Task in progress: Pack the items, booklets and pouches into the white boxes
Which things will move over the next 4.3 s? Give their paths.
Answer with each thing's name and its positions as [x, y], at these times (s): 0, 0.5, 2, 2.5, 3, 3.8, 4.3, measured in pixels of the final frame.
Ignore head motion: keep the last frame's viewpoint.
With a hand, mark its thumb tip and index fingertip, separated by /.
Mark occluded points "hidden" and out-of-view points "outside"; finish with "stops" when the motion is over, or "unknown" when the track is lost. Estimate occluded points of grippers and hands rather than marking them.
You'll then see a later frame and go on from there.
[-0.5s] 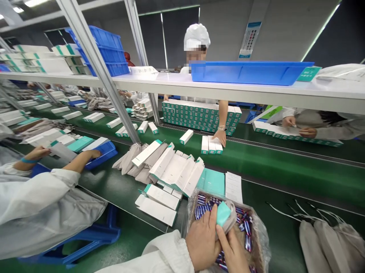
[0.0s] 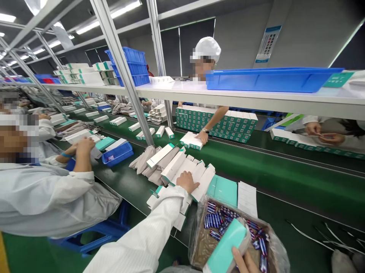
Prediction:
teal manual with white leaflet: [244, 217] [252, 209] hidden hidden hidden hidden hidden
grey drawstring pouch: [261, 219] [282, 205] hidden hidden hidden hidden hidden
white box with teal ends: [203, 183] [208, 200] [214, 237] [218, 247] [223, 255] [222, 254] [224, 250]
blue battery: hidden hidden [225, 223] [243, 202] [224, 210] hidden hidden
left hand: [199, 184]/[192, 174] [199, 218]/[200, 197] [216, 211]/[217, 208] [227, 223]/[217, 198] [230, 233]/[223, 205] [233, 230]/[221, 209] [236, 233]/[230, 212]

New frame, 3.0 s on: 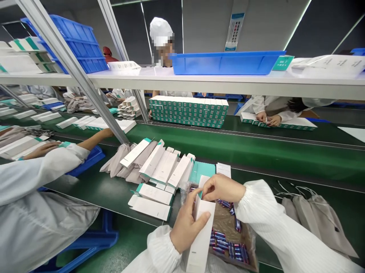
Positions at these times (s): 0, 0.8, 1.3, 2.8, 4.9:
white box with teal ends: [201, 234] [198, 231] [198, 224] [200, 134] [221, 129]
left hand: [207, 213]/[200, 189] [209, 209]/[199, 193] [211, 211]/[206, 194] [169, 206]/[169, 207] [190, 216]/[189, 214]
right hand: [204, 199]/[202, 202] [203, 203]/[198, 195] [210, 198]/[205, 197] [213, 146]/[213, 147] [213, 168]/[210, 168]

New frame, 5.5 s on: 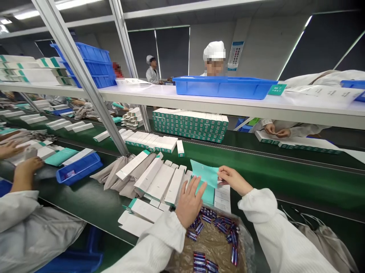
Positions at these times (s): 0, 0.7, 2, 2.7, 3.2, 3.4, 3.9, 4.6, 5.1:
teal user manual: [205, 175] [211, 198] [212, 231] [203, 245] [201, 245] [197, 245] [196, 245] [232, 254] [230, 253]
white printed leaflet: [222, 197] [222, 197] [222, 197] [222, 197] [222, 197] [223, 196] [223, 197] [215, 245] [211, 248]
left hand: [198, 199]/[207, 185] [201, 209]/[203, 202] [205, 225]/[207, 222] [198, 250]/[199, 248] [197, 248]/[197, 243] [193, 247]/[194, 242] [192, 242]/[193, 235] [212, 228]/[215, 228] [211, 234]/[212, 233]
right hand: [216, 173]/[219, 175] [220, 207]/[227, 213] [213, 228]/[206, 222] [228, 189]/[226, 187] [227, 193]/[226, 185] [228, 191]/[226, 185] [228, 187]/[229, 187] [216, 213]/[213, 214] [298, 243]/[306, 243]

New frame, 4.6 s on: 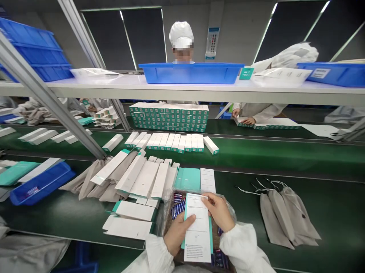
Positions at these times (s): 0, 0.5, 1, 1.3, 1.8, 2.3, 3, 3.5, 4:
teal user manual: [210, 231] [207, 230] [199, 195] [206, 212] [185, 211] [183, 211] [199, 212] [202, 216] hidden
white printed leaflet: [197, 227] [196, 232] [188, 198] [184, 229] [175, 253] [164, 249] hidden hidden hidden
grey drawstring pouch: [282, 217] [282, 216] [281, 226] [226, 258] [206, 252] [189, 238] [199, 217] hidden hidden
white box with teal ends: hidden hidden hidden hidden hidden [165, 184] [165, 184] [167, 183] [173, 195]
left hand: [196, 212]/[200, 212] [195, 218]/[197, 217] [191, 203]/[194, 192] [204, 217]/[218, 212] [192, 230]/[199, 216] [186, 224]/[193, 221] [196, 240]/[194, 206] [164, 182]/[159, 172] [173, 198]/[169, 187]
right hand: [200, 198]/[198, 200] [268, 207]/[274, 205] [266, 205]/[262, 192] [232, 241]/[215, 221] [214, 226]/[210, 200] [197, 225]/[205, 202] unknown

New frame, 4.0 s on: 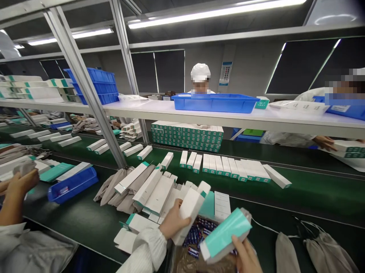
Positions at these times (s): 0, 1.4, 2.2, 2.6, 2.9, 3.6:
white box with teal ends: [189, 214] [203, 235] [196, 250] [201, 261] [203, 271] [205, 271]
blue battery: hidden hidden [224, 234] [224, 226] [210, 223] hidden
left hand: [188, 218]/[185, 204] [195, 246]/[198, 226] [201, 237]/[197, 224] [206, 241]/[201, 224] [212, 253]/[205, 228] [212, 253]/[209, 234]

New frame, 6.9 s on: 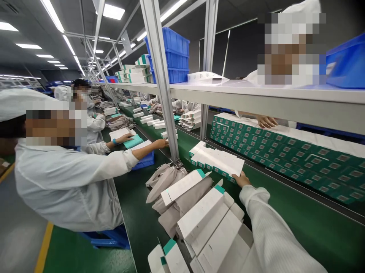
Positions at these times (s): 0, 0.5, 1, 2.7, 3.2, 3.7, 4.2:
right hand: [233, 173]/[235, 171] [243, 179]/[238, 174] [291, 267]/[281, 249] outside outside outside unknown

